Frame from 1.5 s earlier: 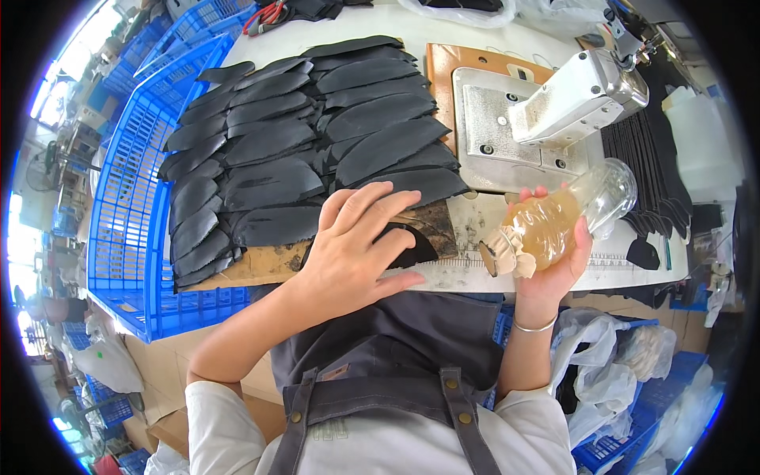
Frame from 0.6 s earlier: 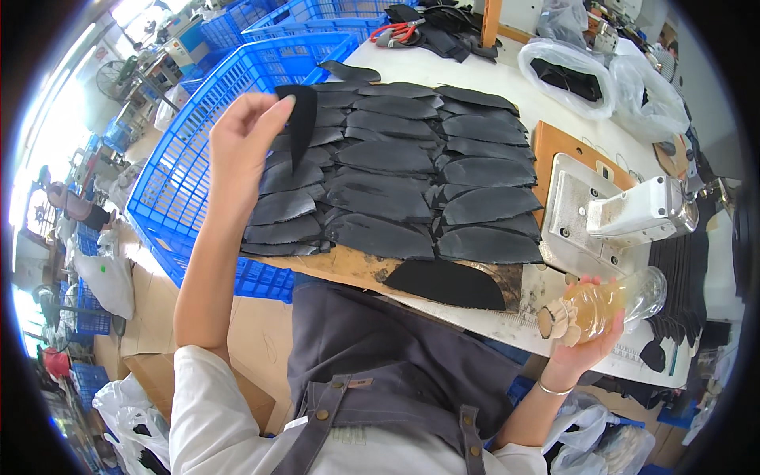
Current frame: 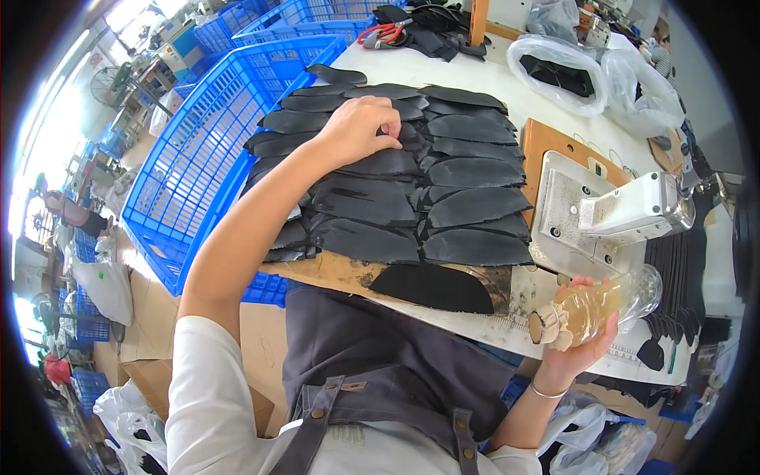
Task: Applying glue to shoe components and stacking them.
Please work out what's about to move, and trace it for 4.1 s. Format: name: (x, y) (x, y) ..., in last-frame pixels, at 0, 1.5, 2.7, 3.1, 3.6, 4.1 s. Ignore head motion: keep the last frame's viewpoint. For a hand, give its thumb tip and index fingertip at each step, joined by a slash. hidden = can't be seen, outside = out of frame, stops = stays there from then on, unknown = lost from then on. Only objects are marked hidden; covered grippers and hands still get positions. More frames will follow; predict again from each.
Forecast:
clear glue bottle: hidden (509, 262) (606, 310) stops
black curved shoe piece: (401, 133) (373, 133) stops
black curved shoe piece: (432, 287) (432, 287) (432, 287) (461, 293) (320, 190) (388, 171)
left hand: (398, 145)/(386, 135) (372, 296)/(371, 293) (443, 322)/(451, 288) (448, 306)/(447, 286) (303, 190)/(297, 195) (376, 189)/(367, 183)

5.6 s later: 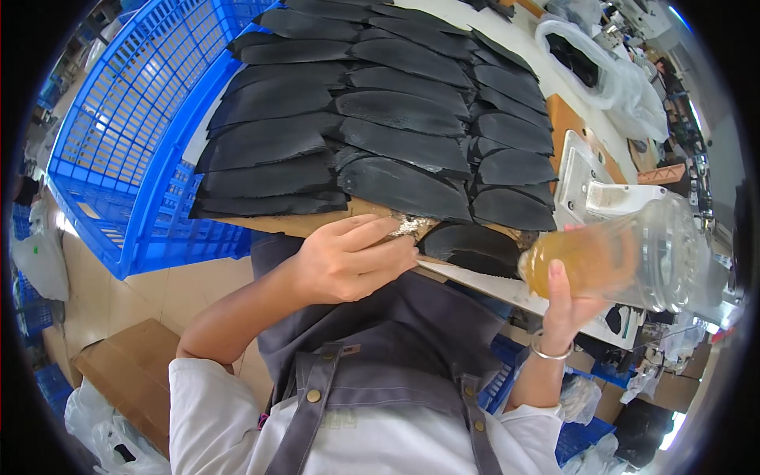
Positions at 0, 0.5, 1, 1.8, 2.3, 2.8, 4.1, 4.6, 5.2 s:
clear glue bottle: (612, 259) (565, 280) (629, 309) (588, 276) (583, 276) (581, 273) (579, 277) (605, 283) (560, 257)
black curved shoe piece: (470, 247) (470, 247) (470, 247) (498, 253) (349, 60) (293, 32) (524, 69) (508, 66) (508, 66)
left hand: (398, 259)/(407, 254) (398, 259)/(407, 252) (434, 271)/(426, 264) (488, 255)/(488, 250) (349, 93)/(337, 99) (278, 31)/(266, 39) (518, 72)/(501, 51) (400, 265)/(421, 251) (383, 267)/(409, 254)
right hand: (547, 266)/(609, 227) (452, 290)/(551, 201) (614, 302)/(643, 282) (608, 286)/(598, 244) (598, 299)/(584, 235) (597, 297)/(586, 237) (592, 300)/(577, 237) (610, 307)/(617, 240) (443, 278)/(517, 186)

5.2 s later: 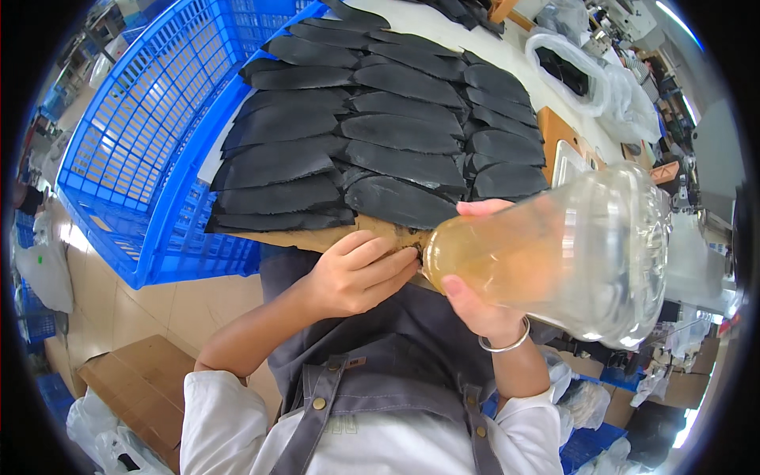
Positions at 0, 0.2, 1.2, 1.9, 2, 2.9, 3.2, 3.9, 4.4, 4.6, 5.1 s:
clear glue bottle: (549, 255) (556, 250) (601, 279) (574, 276) (573, 277) (575, 277) (573, 274) (571, 273) (597, 284) (597, 266) (544, 243)
black curved shoe piece: (472, 256) (472, 256) (472, 256) (502, 267) (502, 267) (461, 212) (294, 64) (319, 62) (315, 57) stops
left hand: (387, 277)/(410, 263) (389, 271)/(406, 265) (392, 270)/(408, 263) (496, 291)/(519, 256) (494, 288)/(516, 257) (472, 219)/(450, 209) (270, 21)/(245, 45) (341, 59)/(326, 53) (399, 251)/(414, 238) (388, 272)/(411, 259) (394, 272)/(408, 263)
right hand: (441, 281)/(504, 194) (448, 261)/(499, 196) (537, 278)/(592, 247) (598, 281)/(583, 248) (598, 282)/(583, 248) (595, 297)/(577, 237) (594, 293)/(576, 235) (593, 291)/(575, 236) (602, 309)/(608, 243) (532, 295)/(602, 204) (430, 274)/(495, 186)

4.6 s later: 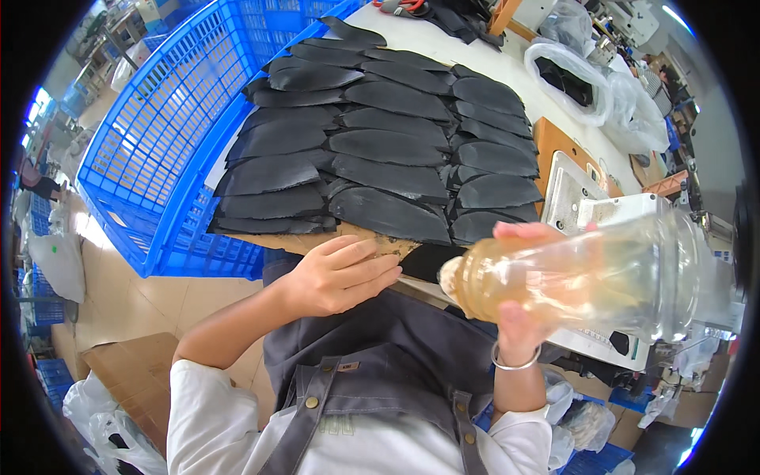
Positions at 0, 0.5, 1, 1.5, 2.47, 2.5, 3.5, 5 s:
clear glue bottle: (576, 279) (516, 253) (606, 299) (567, 308) (592, 303) (592, 303) (560, 287) (581, 287)
black curved shoe piece: (425, 261) (425, 261) (425, 261) (425, 261) (486, 273) (487, 273) (227, 68) (289, 111)
left hand: (374, 280)/(395, 268) (380, 280)/(393, 272) (378, 276)/(389, 273) (378, 276)/(387, 272) (485, 291)/(499, 264) (486, 289)/(497, 264) (229, 67)/(214, 77) (375, 284)/(395, 269)
right hand: (499, 306)/(588, 214) (408, 282)/(463, 195) (546, 298)/(626, 262) (477, 308)/(543, 248) (604, 316)/(602, 274) (604, 317)/(602, 275) (570, 311)/(561, 246) (543, 314)/(602, 230)

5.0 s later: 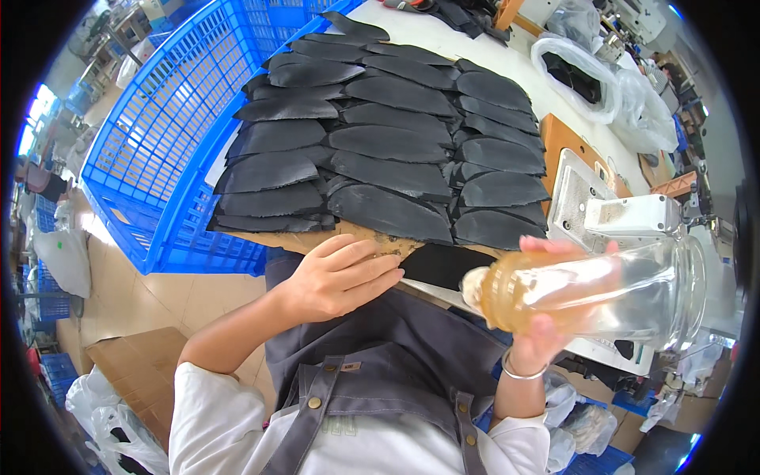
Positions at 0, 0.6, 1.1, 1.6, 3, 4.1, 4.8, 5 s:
clear glue bottle: (585, 292) (529, 267) (615, 325) (597, 309) (566, 295) (554, 282) (573, 292) (532, 278)
black curved shoe piece: (439, 265) (439, 265) (439, 265) (439, 265) (455, 245) (276, 160) stops
left hand: (375, 284)/(396, 269) (380, 282)/(391, 274) (379, 279)/(392, 274) (382, 280)/(389, 275) (460, 260)/(451, 253) (258, 149)/(249, 148) (378, 285)/(397, 270) (374, 283)/(394, 272)
right hand: (544, 320)/(608, 232) (431, 275)/(541, 187) (551, 306)/(643, 272) (531, 295)/(593, 265) (580, 322)/(567, 248) (574, 305)/(558, 242) (521, 321)/(602, 228) (421, 311)/(538, 195)

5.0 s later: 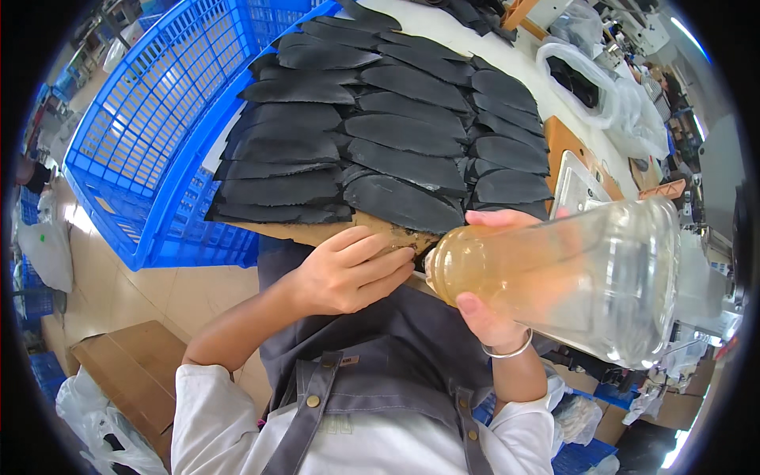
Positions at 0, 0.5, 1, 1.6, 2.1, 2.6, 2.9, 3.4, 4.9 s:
clear glue bottle: (556, 273) (555, 246) (556, 263) (575, 274) (596, 294) (643, 327) (577, 322) (598, 320) (561, 285)
black curved shoe piece: (464, 263) (464, 263) (464, 263) (464, 263) (464, 263) (464, 263) (464, 263) (464, 263) (419, 195)
left hand: (384, 275)/(406, 264) (389, 274)/(404, 270) (401, 275)/(423, 263) (405, 275)/(417, 264) (403, 274)/(422, 264) (411, 271)/(416, 267) (411, 273)/(416, 267) (408, 268)/(412, 265) (411, 188)/(400, 192)
right hand: (447, 305)/(560, 196) (457, 264)/(542, 187) (460, 284)/(565, 192) (500, 275)/(588, 214) (524, 293)/(577, 254) (623, 316)/(679, 298) (489, 340)/(608, 252) (529, 309)/(603, 265) (566, 311)/(554, 245)

